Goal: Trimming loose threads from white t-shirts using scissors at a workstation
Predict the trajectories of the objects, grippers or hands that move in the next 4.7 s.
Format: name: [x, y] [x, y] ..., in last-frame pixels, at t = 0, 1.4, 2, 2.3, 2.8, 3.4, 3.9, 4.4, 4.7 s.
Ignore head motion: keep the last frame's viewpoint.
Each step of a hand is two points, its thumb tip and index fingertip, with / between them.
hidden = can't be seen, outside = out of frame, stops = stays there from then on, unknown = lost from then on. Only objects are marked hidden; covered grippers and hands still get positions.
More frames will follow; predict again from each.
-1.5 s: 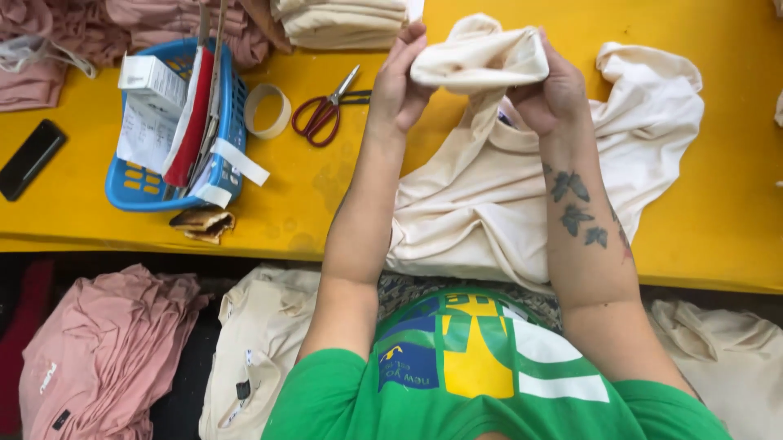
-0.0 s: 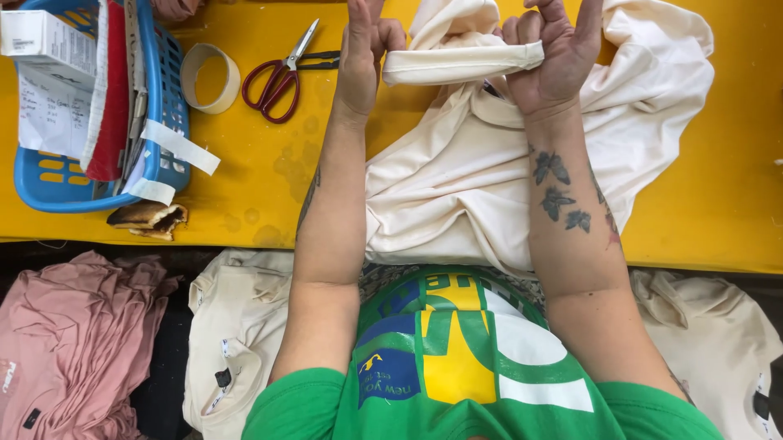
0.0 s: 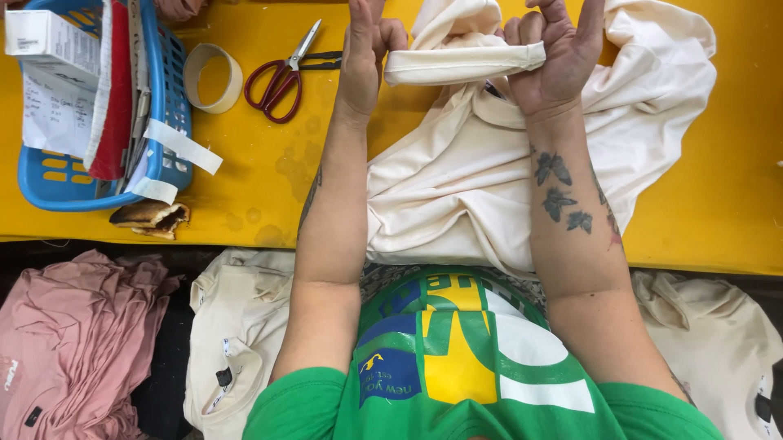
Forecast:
left hand: [356, 6]/outside [472, 50]/[464, 59] [463, 48]/[457, 60] [453, 65]/[449, 54] [425, 35]/[415, 47] [428, 35]/[418, 34] [440, 38]/[456, 48] stops
right hand: outside/[535, 12] [502, 32]/[488, 32] [486, 62]/[493, 53] [493, 54]/[504, 41] [499, 42]/[490, 73] [488, 42]/[490, 59] [484, 42]/[481, 44] [483, 44]/[477, 49] [471, 65]/[469, 54]

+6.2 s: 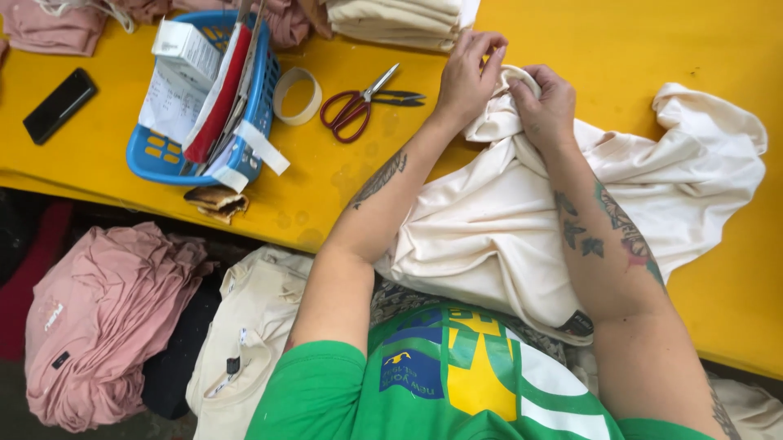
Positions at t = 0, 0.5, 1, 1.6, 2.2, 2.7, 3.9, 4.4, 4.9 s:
white t-shirt: [538, 202] [534, 195] [533, 192] [554, 199] [547, 204] [563, 224] stops
right hand: [510, 80]/[513, 78] [527, 60]/[527, 58] [529, 53]/[529, 51] [526, 57]/[527, 51] [516, 59]/[517, 54] [544, 31]/[540, 21] [578, 108]/[583, 116] [519, 130]/[515, 118] [534, 131]/[538, 135]

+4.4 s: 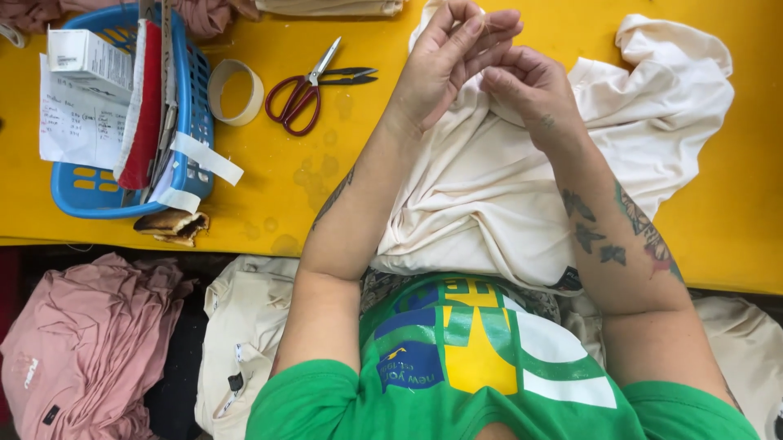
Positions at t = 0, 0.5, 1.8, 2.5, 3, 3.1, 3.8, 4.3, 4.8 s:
left hand: [478, 21]/[476, 26] [394, 29]/[396, 14] [510, 143]/[512, 143] [515, 138]/[517, 137] [511, 137]/[513, 136] [511, 138]/[513, 136] [518, 135]/[519, 133] [522, 108]/[523, 107] [527, 106]/[527, 102]
right hand: [487, 73]/[480, 61] [501, 73]/[506, 76] outside outside [694, 114]/[666, 121] [686, 117]/[663, 120] unknown

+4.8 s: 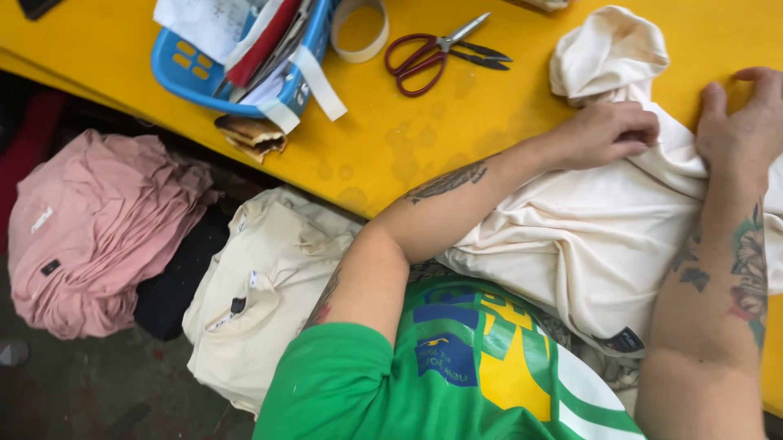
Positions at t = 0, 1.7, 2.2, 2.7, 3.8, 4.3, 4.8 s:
white t-shirt: [624, 214] [624, 214] [624, 214] [624, 214] [648, 221] [642, 214] [642, 214]
left hand: [647, 147]/[649, 143] [642, 138]/[635, 135] [652, 130]/[650, 126] [632, 155]/[634, 151] [634, 115]/[625, 115] [632, 106]/[626, 108] [623, 103]/[617, 107]

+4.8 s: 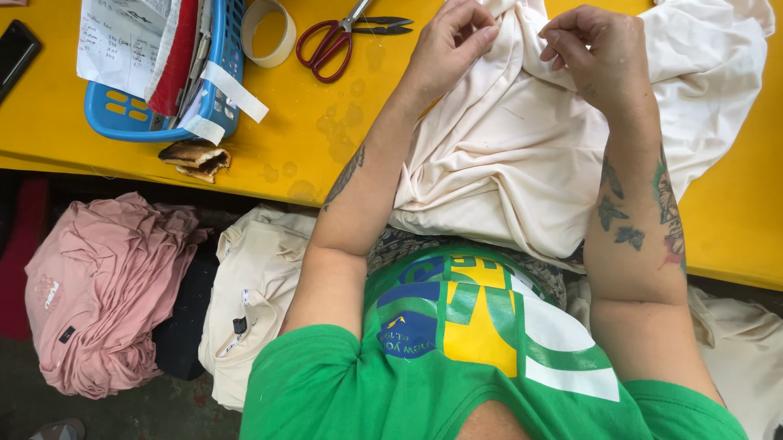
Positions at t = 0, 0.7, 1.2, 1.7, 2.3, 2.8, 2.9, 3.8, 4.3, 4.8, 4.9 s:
black thread snips: [379, 26] [379, 26] [379, 26] [380, 28] [491, 25] [416, 5] [421, 33] [394, 43] stops
red-handled scissors: [334, 38] [334, 38] [334, 38] [307, 68] [313, 60] stops
left hand: [497, 34]/[493, 40] [509, 26]/[512, 27] [512, 29]/[516, 22] [359, 40]/[370, 29] [488, 40]/[502, 4] [421, 19]/[419, 4] [425, 18]/outside outside [527, 29]/[525, 30] [521, 13]/[522, 16] [521, 18]/[523, 21]
right hand: [553, 35]/[546, 38] [531, 30]/[529, 17] [497, 48]/[500, 51] [504, 42]/[504, 49] [509, 36]/[509, 44] [505, 38]/[504, 46] [506, 36]/[505, 43] [516, 115]/[521, 116] [553, 14]/[560, 19] [528, 23]/[538, 28] [518, 27]/[527, 35]

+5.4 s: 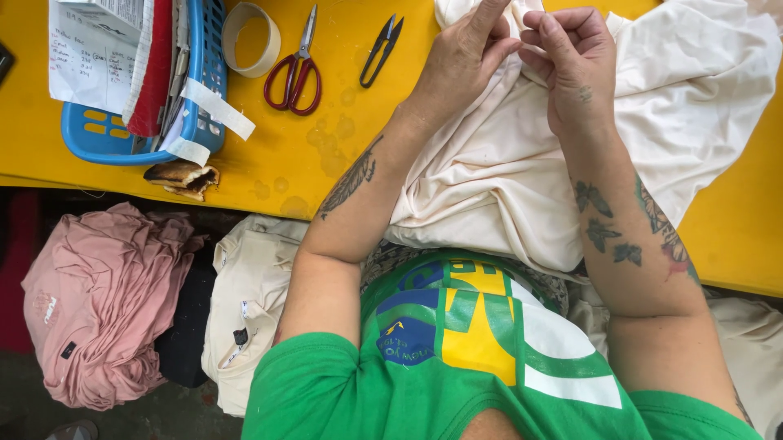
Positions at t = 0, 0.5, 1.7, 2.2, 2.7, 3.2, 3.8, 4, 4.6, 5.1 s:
left hand: [516, 43]/outside [515, 25]/[499, 24] [516, 17]/[517, 11] [519, 16]/[518, 15] stops
right hand: [543, 16]/[549, 24] [542, 19]/[550, 28] [531, 24]/[539, 28] [511, 38]/[516, 36] [517, 33]/[512, 33] [514, 33]/[511, 31] [513, 33]/[512, 28] [513, 34]/[510, 31] stops

